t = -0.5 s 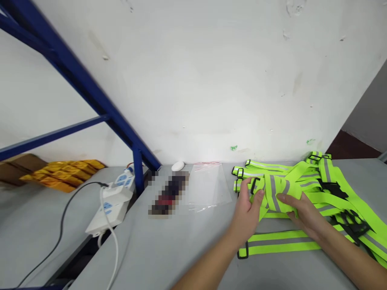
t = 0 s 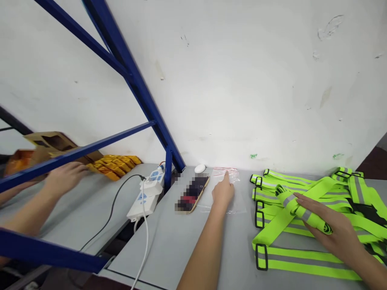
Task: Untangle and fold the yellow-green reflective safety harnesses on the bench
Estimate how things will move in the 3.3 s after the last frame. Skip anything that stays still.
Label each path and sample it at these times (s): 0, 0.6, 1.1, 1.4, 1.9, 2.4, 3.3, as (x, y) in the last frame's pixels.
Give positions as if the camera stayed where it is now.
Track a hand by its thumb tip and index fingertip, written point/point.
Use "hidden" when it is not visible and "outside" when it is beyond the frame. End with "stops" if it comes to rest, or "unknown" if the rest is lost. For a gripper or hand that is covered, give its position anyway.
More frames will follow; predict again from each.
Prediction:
rolled yellow-green reflective harness: (304, 211) (280, 217) (298, 204) (328, 190) (311, 245) (308, 266) (291, 219)
clear plastic zip bag: (229, 191) (230, 189) (241, 191) (277, 199) (279, 195) (273, 198) (271, 184)
left hand: (229, 184)/(225, 172) (228, 181)/(227, 172) (237, 174)/(242, 175) (297, 222)/(302, 219) (279, 210)/(284, 215) (277, 203)/(278, 207) (274, 204)/(279, 201)
right hand: (308, 219)/(296, 202) (303, 230)/(274, 214) (311, 211)/(295, 196) (327, 196)/(326, 182) (330, 254)/(305, 242) (324, 276)/(299, 257) (302, 223)/(285, 213)

